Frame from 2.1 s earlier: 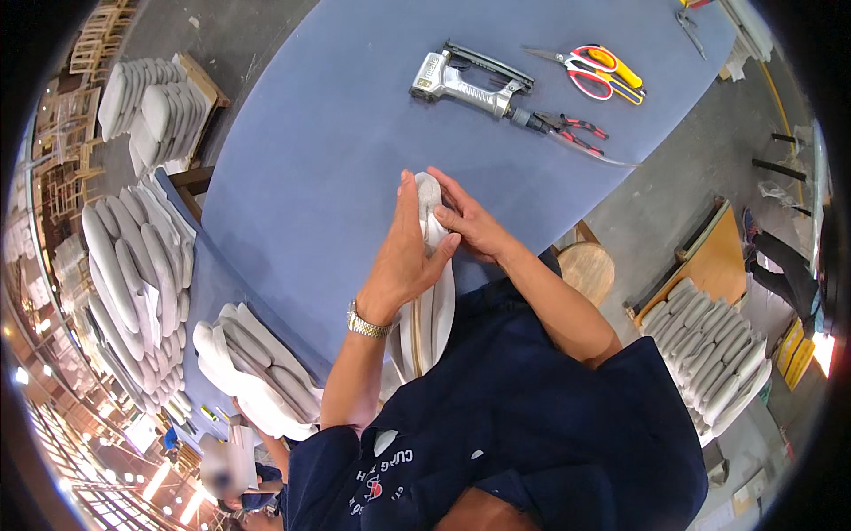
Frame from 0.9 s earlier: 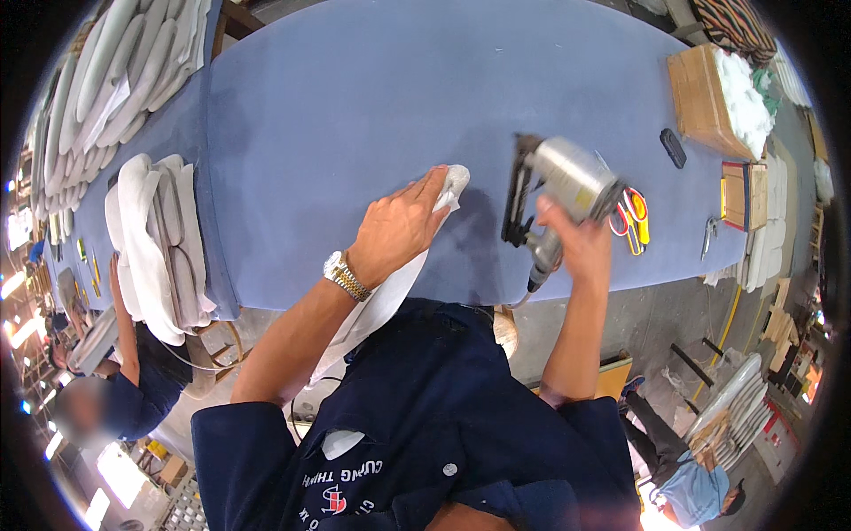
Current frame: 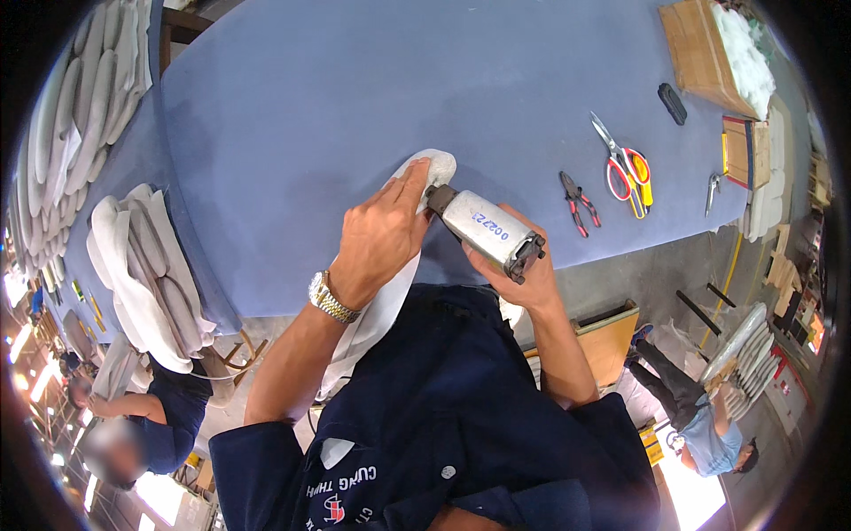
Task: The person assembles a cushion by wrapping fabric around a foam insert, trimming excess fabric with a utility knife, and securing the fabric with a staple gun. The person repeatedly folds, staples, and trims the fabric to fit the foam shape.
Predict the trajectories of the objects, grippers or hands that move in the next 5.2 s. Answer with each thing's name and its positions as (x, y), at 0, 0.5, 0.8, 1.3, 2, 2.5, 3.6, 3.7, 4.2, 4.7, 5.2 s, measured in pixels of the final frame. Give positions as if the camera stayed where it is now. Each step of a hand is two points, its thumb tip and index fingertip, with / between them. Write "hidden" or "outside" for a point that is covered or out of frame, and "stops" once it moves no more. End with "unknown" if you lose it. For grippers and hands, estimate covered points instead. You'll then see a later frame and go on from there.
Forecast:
grey fabric-covered cushion: (386, 285) (385, 279) (388, 274) (395, 260) (408, 273) (403, 255) (405, 265) (402, 258) (333, 240) (441, 280) (476, 210)
silver pneumatic staple gun: (487, 232) (490, 233) (485, 233) (490, 231) (496, 244) (492, 244) (523, 160) stops
left hand: (422, 211)/(423, 160) (423, 216)/(423, 161) (420, 217)/(425, 160) (429, 217)/(433, 161) (434, 218)/(449, 159) (436, 222)/(453, 170) (328, 302)/(338, 308) (313, 299)/(323, 296) (285, 298)/(246, 221) (437, 347)/(349, 312) (472, 320)/(384, 291)
right hand: (465, 253)/(477, 228) (467, 257)/(478, 228) (465, 255)/(470, 229) (475, 254)/(479, 228) (482, 257)/(493, 233) (485, 269)/(492, 227) (460, 198)/(472, 175) (454, 203)/(467, 160) (407, 254)/(399, 139) (588, 189)/(485, 143) (570, 102)/(536, 111)

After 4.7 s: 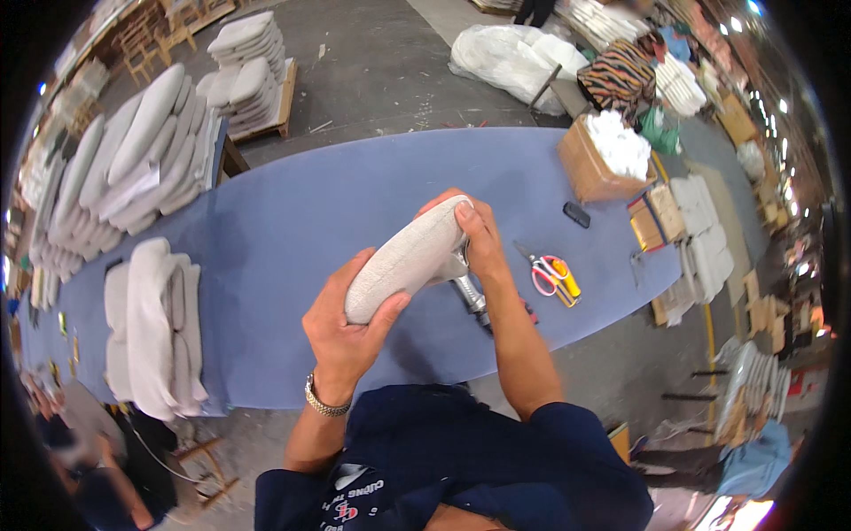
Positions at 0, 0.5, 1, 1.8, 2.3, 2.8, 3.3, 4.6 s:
grey fabric-covered cushion: (407, 259) (424, 252) (360, 247) (456, 227) (481, 250) (465, 244) (402, 247) (416, 209)
yellow-handled screwdriver: (558, 291) (558, 291) (550, 284) (611, 182) (612, 153) (587, 182) (509, 218) (513, 271)
left hand: (406, 296)/(366, 255) (424, 280)/(383, 247) (322, 228)/(256, 220) (465, 236)/(414, 229) (492, 282)/(450, 258) (477, 272)/(431, 244) (416, 211)/(355, 211) (395, 234)/(374, 226)
right hand: (458, 204)/(425, 216) (471, 208)/(458, 223) (548, 297)/(553, 284) (621, 182)/(595, 159) (586, 154)/(570, 128) (588, 192)/(555, 159) (501, 215)/(499, 217) (522, 304)/(518, 299)

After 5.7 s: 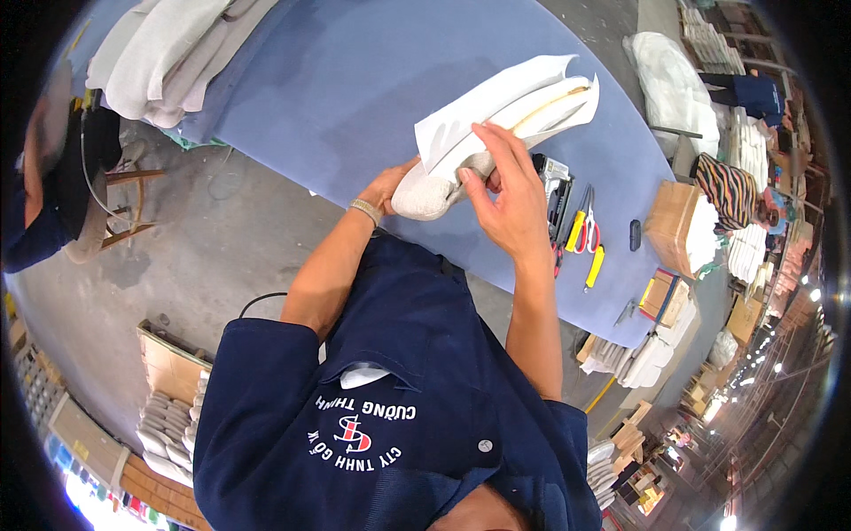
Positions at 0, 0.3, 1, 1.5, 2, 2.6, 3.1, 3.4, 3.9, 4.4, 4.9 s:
grey fabric-covered cushion: (492, 133) (475, 107) (488, 97) (448, 95) (534, 112) (591, 142) (583, 103) (577, 105) (577, 120) (578, 126) (565, 118)
red and white scissors: (589, 226) (589, 226) (589, 226) (589, 226) (589, 226) (589, 226) (575, 229) (609, 230) (575, 174) (593, 189) (572, 188)
left hand: (422, 159)/(437, 166) (406, 153)/(421, 160) (389, 143)/(391, 96) outside (590, 68)/(604, 15) (595, 77)/(648, 57) (578, 44)/(623, 10) (575, 45)/(622, 11) (573, 59)/(641, 26) (577, 81)/(644, 44) (569, 62)/(634, 26)
right hand: (468, 174)/(479, 133) (445, 158)/(450, 144) (450, 147)/(461, 146) (516, 117)/(560, 89) (489, 109)/(545, 82) (584, 158)/(568, 148) (565, 245)/(582, 238) (589, 226)/(606, 215) (556, 182)/(536, 157) (572, 199)/(554, 152) (553, 199)/(530, 164)

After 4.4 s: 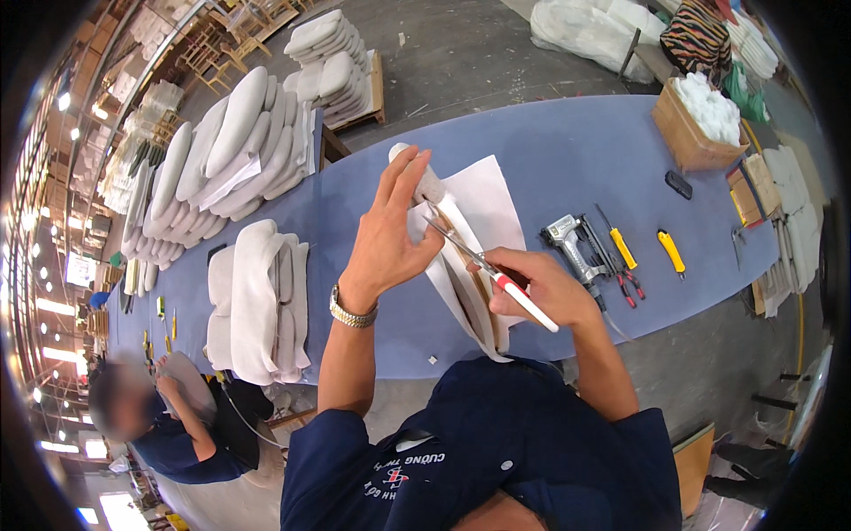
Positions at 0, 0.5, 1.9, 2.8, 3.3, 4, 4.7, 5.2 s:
red and white scissors: (497, 276) (493, 285) (484, 277) (483, 286) (484, 288) (480, 296) (505, 313) (484, 289)
left hand: (434, 223)/(426, 152) (421, 218)/(410, 154) (424, 235)/(419, 165) (413, 249)/(413, 178) (414, 253)/(422, 185) (416, 252)/(426, 179) (416, 243)/(422, 190) (405, 253)/(424, 186)
right hand: (484, 300)/(476, 269) (480, 308)/(477, 286) (465, 302)/(469, 287) (474, 316)/(468, 293) (463, 313)/(473, 299) (458, 327)/(466, 294) (484, 345)/(489, 306) (471, 317)/(469, 295)

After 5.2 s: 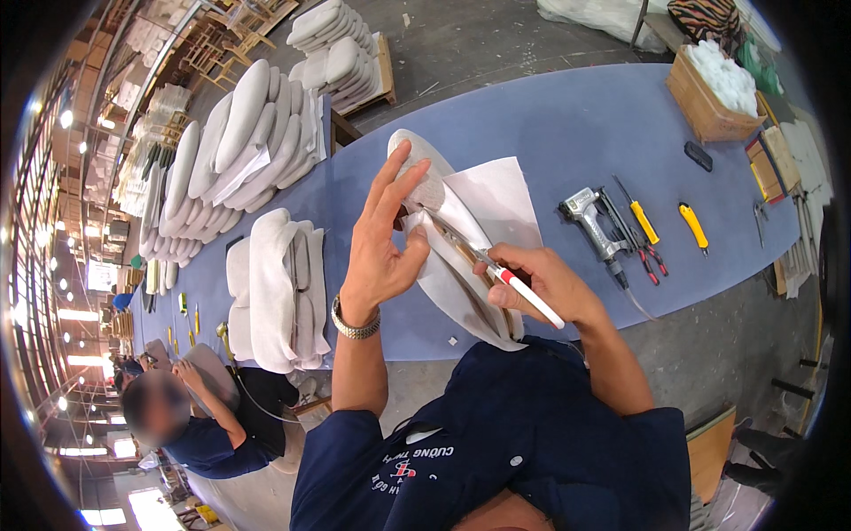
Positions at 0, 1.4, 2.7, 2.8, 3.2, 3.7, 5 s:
grey fabric-covered cushion: (459, 236) (460, 238) (444, 242) (445, 241) (462, 228) (461, 231) (455, 260)
red and white scissors: (496, 269) (503, 266) (481, 274) (479, 273) (489, 268) (494, 267) (486, 296)
left hand: (412, 235)/(425, 165) (418, 233)/(431, 169) (400, 239)/(408, 183) (400, 237)/(408, 178) (419, 217)/(409, 150) (408, 215)/(405, 160) (399, 256)/(397, 218)
right hand: (483, 299)/(482, 276) (483, 299)/(483, 273) (456, 299)/(465, 284) (456, 300)/(464, 282) (460, 296)/(484, 252) (465, 293)/(490, 247) (463, 319)/(479, 276)

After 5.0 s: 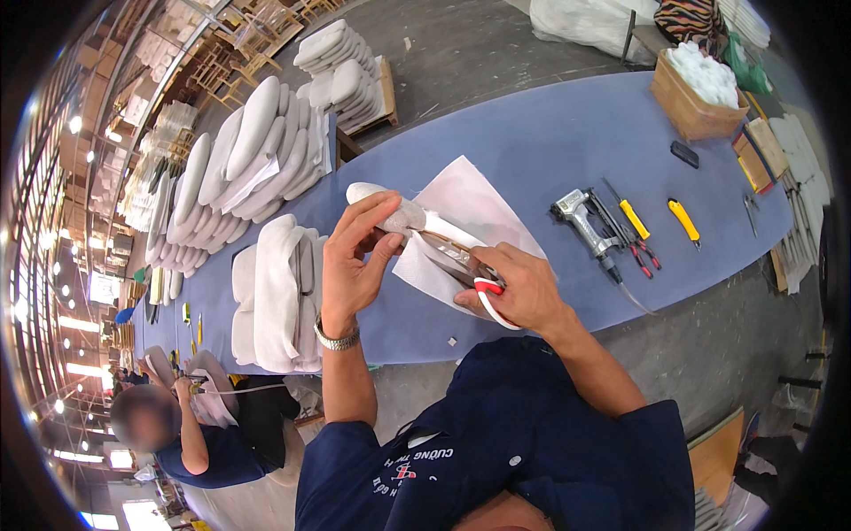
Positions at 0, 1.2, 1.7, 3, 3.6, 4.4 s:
grey fabric-covered cushion: (449, 239) (454, 261) (462, 270) (526, 224) (525, 227) (537, 229)
red and white scissors: (479, 275) (619, 254) (673, 233) stops
left hand: (399, 237)/(397, 201) (389, 281)/(365, 252) (456, 307)/(407, 298) (559, 305)/(531, 300) (549, 312)/(522, 307) (565, 299)/(534, 295)
right hand: (459, 300)/(473, 260) (611, 254)/(613, 234) (622, 222)/(619, 202) (552, 276)/(569, 294) (549, 294)/(552, 305) (571, 278)/(570, 275)

